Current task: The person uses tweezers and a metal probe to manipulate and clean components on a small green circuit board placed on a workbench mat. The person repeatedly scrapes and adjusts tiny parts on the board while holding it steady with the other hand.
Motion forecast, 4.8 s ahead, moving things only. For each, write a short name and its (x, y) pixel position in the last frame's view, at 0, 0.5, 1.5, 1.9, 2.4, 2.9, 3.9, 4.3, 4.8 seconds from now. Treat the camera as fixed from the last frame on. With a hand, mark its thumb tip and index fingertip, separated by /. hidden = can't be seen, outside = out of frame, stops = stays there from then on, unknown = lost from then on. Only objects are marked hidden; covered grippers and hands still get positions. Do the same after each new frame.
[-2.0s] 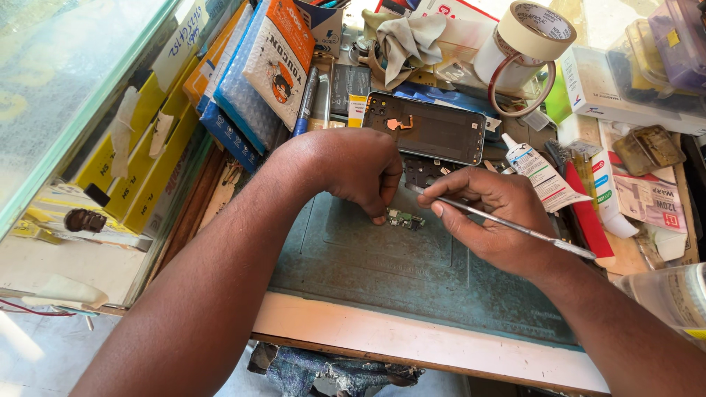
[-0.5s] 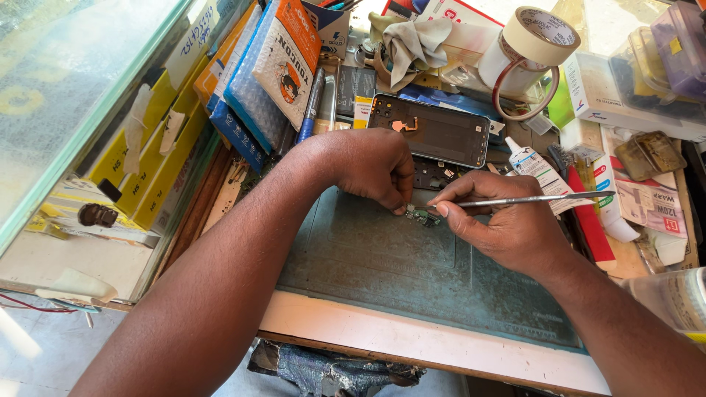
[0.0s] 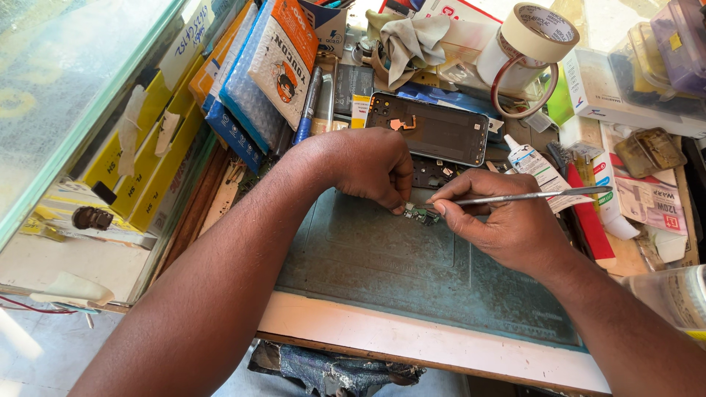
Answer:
thin metal probe tool: (514, 197) (513, 199) (508, 187) (508, 186) (507, 187) (508, 180) (507, 179) (509, 179) (511, 173)

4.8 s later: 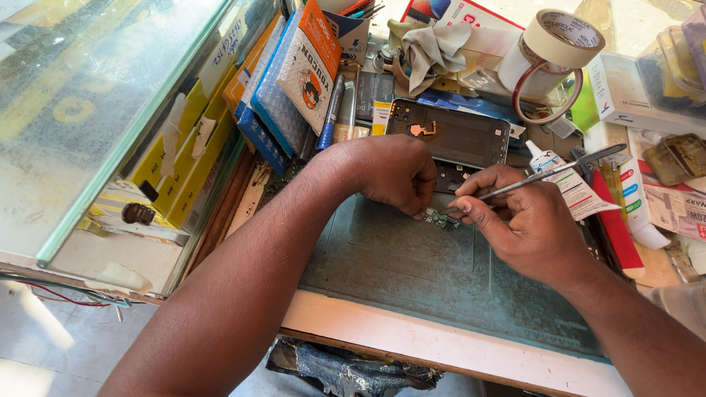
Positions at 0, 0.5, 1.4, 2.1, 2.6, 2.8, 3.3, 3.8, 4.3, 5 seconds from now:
thin metal probe tool: (533, 180) (528, 182) (526, 181) (525, 172) (525, 172) (525, 171) (521, 165) stops

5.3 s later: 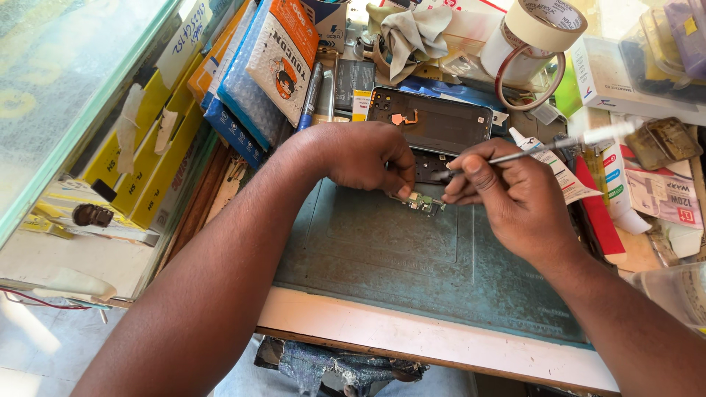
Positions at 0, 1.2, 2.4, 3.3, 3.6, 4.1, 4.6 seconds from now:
small green circuit board: (422, 202) (419, 189) (423, 189) (436, 193) (434, 196) (429, 198) (429, 198)
thin metal probe tool: (532, 152) (482, 210) (476, 207) (473, 216) stops
left hand: (405, 198)/(402, 194) (408, 179)/(398, 192) (403, 189)/(429, 176) (412, 195)/(410, 182) (408, 197)/(408, 179) (401, 194)/(410, 181) (403, 204)/(405, 190)
right hand: (465, 167)/(455, 172) (435, 206)/(437, 189) (436, 209)/(443, 180) (438, 214)/(456, 188) (436, 214)/(454, 191) (431, 222)/(452, 196) (431, 222)/(451, 195)

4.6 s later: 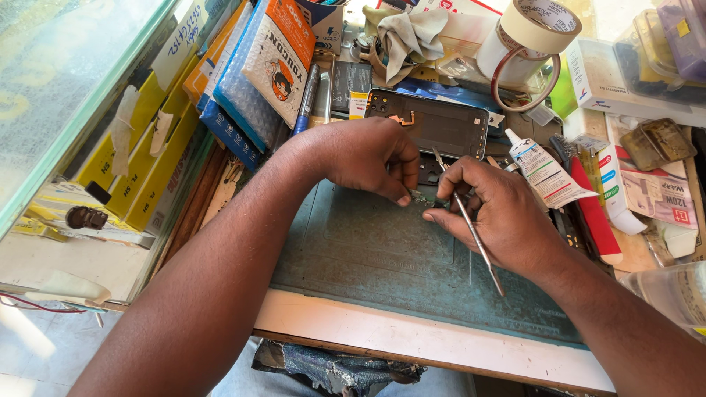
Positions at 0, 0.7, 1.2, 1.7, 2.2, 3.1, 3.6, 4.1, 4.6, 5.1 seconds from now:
thin metal probe tool: (468, 221) (507, 158) (501, 158) (500, 157) (501, 158) (503, 164) (503, 165) (506, 164) (502, 170) (502, 169)
right hand: (429, 223)/(449, 196) (454, 178)/(441, 178) (446, 182)/(441, 188) (447, 182)/(442, 186) (447, 181)/(440, 186) (448, 187)/(444, 188) (451, 187)/(445, 188) (454, 182)/(446, 185) (448, 189)/(443, 187) (449, 186)/(443, 187)

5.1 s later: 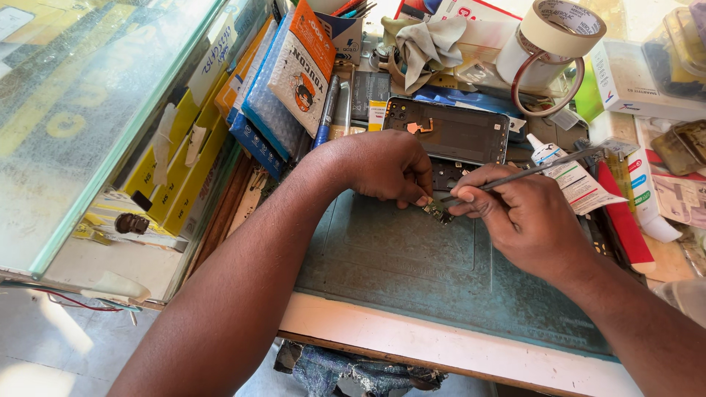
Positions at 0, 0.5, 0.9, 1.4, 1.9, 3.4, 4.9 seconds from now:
small green circuit board: (437, 211) (437, 210) (439, 211) (440, 212) (441, 211) (453, 205) (447, 217)
thin metal probe tool: (521, 174) (521, 173) (521, 171) (527, 167) (529, 170) (525, 169) (551, 173)
left hand: (420, 205)/(420, 200) (420, 205)/(420, 200) (421, 205)/(422, 199) (422, 205)/(422, 199) (421, 205)/(422, 198) (436, 198)/(440, 194) (428, 219)/(436, 206)
right hand: (467, 192)/(461, 192) (466, 193)/(458, 193) (468, 191)/(460, 191) (474, 186)/(463, 189) (473, 188)/(462, 189) (479, 190)/(475, 188) (485, 188)/(477, 182)

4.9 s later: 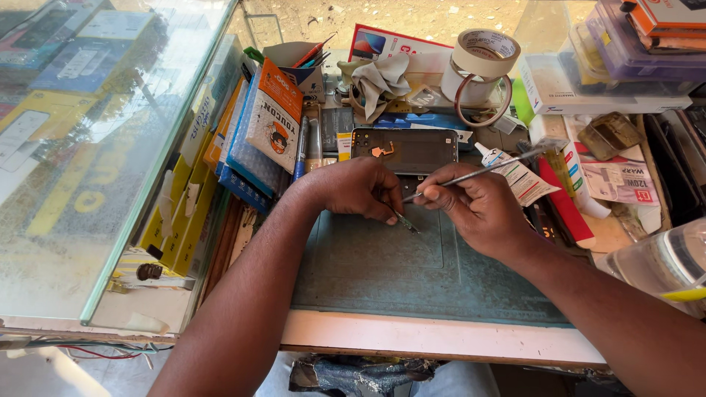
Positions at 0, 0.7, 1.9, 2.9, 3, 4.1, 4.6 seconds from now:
thin metal probe tool: (477, 173) (466, 188) (468, 190) (466, 186) (465, 186) (464, 183) (466, 188)
right hand: (428, 193)/(422, 190) (421, 208)/(416, 203) (419, 207)/(416, 204) (420, 207)/(417, 203) (420, 209)/(420, 206) (420, 209)/(418, 205) (421, 206)/(415, 202)

